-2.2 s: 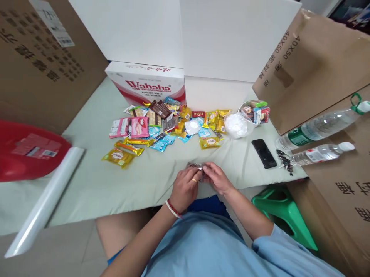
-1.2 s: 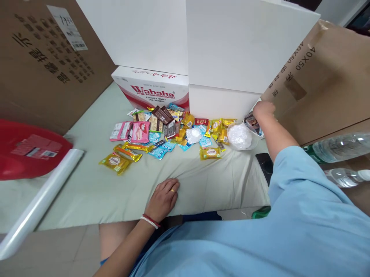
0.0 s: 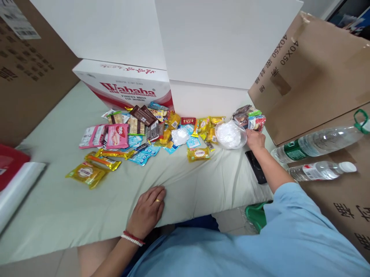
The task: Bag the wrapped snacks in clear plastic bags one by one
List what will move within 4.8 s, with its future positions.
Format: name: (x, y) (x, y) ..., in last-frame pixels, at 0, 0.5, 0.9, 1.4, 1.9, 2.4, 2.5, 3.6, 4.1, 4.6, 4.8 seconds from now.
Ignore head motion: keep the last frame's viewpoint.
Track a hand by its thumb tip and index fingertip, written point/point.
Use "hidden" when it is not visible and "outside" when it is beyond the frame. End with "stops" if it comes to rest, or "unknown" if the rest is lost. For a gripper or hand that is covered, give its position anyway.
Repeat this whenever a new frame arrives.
bagged brown snack: (242, 115) (244, 107) (250, 99) hidden hidden hidden hidden hidden hidden hidden hidden
clear tub of colorful snacks: (250, 121) (251, 108) (254, 95) (252, 99) stops
clear plastic bag: (180, 136) (180, 136) (180, 136) (180, 136) (180, 136) (174, 160) (168, 182) (179, 188) (189, 180) (183, 188) (159, 196)
left hand: (161, 199)/(168, 191) (160, 199)/(168, 190) (160, 199)/(168, 191) (162, 198)/(167, 191) (163, 199)/(170, 191) (162, 195)/(163, 187) (167, 195)/(163, 185) (159, 207)/(163, 197) (162, 195)/(163, 195) (171, 201)/(176, 198) (149, 197)/(152, 197)
right hand: (245, 133)/(247, 133) (244, 119)/(246, 120) (243, 109)/(245, 104) (247, 107)/(247, 106) (199, 141)/(197, 140) (172, 161)/(180, 157) (164, 186)/(171, 181) (188, 180)/(195, 181) unknown

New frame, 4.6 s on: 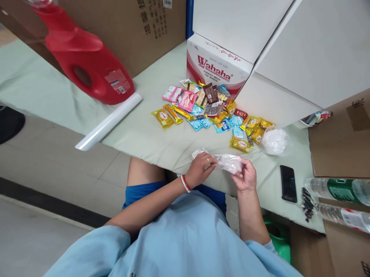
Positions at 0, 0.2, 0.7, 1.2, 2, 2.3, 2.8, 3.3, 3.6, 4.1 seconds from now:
clear plastic bag: (224, 162) (206, 157) (180, 156) (196, 158) (194, 160) (200, 156) (200, 160) (200, 160) (199, 161) (212, 165)
left hand: (217, 164)/(218, 165) (203, 153)/(203, 155) (179, 153)/(178, 154) (189, 156)/(188, 158) (184, 150)/(180, 153) (177, 144)/(174, 147) (180, 147)/(175, 148) (175, 152)/(170, 154) (173, 146)/(168, 145) (208, 170)/(205, 175)
right hand: (240, 159)/(240, 162) (227, 159)/(226, 157) (232, 145)/(230, 143) (201, 162)/(203, 161) (214, 156)/(215, 157) (233, 158)/(234, 158) (213, 164)/(215, 154) (227, 149)/(228, 151) (230, 158)/(233, 160) (227, 159)/(230, 162)

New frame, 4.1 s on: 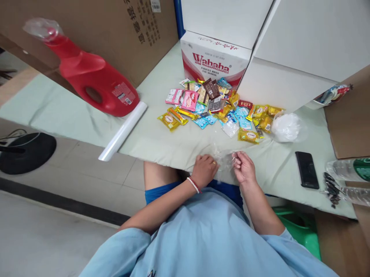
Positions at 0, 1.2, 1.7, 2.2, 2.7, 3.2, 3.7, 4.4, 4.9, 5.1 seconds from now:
clear plastic bag: (223, 159) (224, 158) (217, 149) (219, 149) (214, 152) (204, 155) stops
dark gray and red snack packets: (216, 105) (216, 105) (216, 105) (216, 105) (216, 105) (214, 104) (208, 147) (207, 140) (209, 144) (211, 145)
left hand: (220, 165)/(217, 170) (200, 157)/(202, 145) (191, 152)/(194, 142) (212, 142)/(212, 137) (200, 140)/(197, 129) stops
right hand: (237, 152)/(240, 154) (251, 149)/(251, 147) (197, 162)/(193, 153) (197, 162)/(194, 152) (211, 140)/(208, 139) (215, 104)/(220, 101) (212, 143)/(210, 139) (204, 137)/(210, 130) (209, 151)/(211, 135) (214, 151)/(213, 137)

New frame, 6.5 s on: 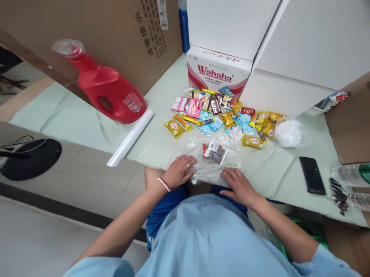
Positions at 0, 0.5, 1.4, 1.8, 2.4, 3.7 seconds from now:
clear plastic bag: (213, 160) (213, 156) (217, 151) (214, 150) (213, 152) (222, 156)
dark gray and red snack packets: (214, 152) (214, 152) (219, 153) (219, 153) (212, 154) (222, 156)
left hand: (193, 171)/(199, 162) (188, 158)/(188, 159) (214, 157)/(220, 151) (214, 157)/(219, 151) (210, 159)/(215, 156) (217, 160)/(220, 153)
right hand: (222, 187)/(219, 175) (235, 167)/(233, 170) (233, 143)/(232, 143) (214, 137)/(215, 133) (215, 155)/(209, 152) (233, 156)/(235, 151)

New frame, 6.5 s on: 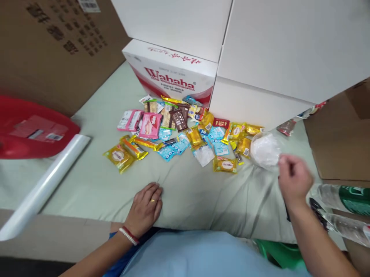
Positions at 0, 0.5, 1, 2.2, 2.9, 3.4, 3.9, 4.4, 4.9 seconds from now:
clear plastic bag: (204, 155) (204, 155) (204, 155) (201, 185) (180, 202) (187, 203) (187, 202) (185, 200) (184, 198)
left hand: (160, 198)/(165, 190) (133, 196)/(145, 183) (136, 200)/(146, 181) (128, 198)/(135, 186) (180, 204)/(180, 205) (179, 200)/(180, 200) (176, 200)/(178, 192) (175, 198)/(177, 195) (173, 197)/(172, 194)
right hand: (278, 161)/(269, 157) (238, 206)/(235, 192) (239, 207)/(236, 192) (198, 184)/(199, 185) (176, 208)/(182, 203) (193, 208)/(197, 206) (195, 207)/(197, 205) (189, 207)/(193, 206) (192, 201)/(196, 200)

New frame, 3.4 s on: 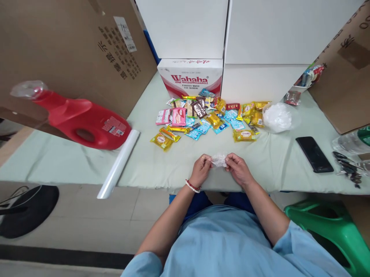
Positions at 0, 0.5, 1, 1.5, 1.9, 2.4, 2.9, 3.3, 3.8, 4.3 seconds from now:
clear plastic bag: (219, 161) (218, 160) (216, 159) (215, 158) (215, 155) (211, 146) (211, 142) (213, 148) stops
left hand: (212, 158)/(212, 163) (210, 157)/(209, 156) (209, 157)/(209, 157) (207, 156)/(205, 157) (208, 154)/(209, 152) (197, 144)/(196, 146) (195, 143)/(194, 145) (197, 144)/(196, 147) (198, 148)/(193, 147) (191, 143)/(194, 149)
right hand: (225, 158)/(227, 162) (226, 159)/(227, 162) (221, 159)/(224, 162) (223, 155)/(225, 159) (219, 153)/(222, 156) (226, 144)/(228, 143) (227, 145)/(225, 145) (225, 153)/(226, 158) (213, 153)/(215, 156) (221, 158)/(224, 149)

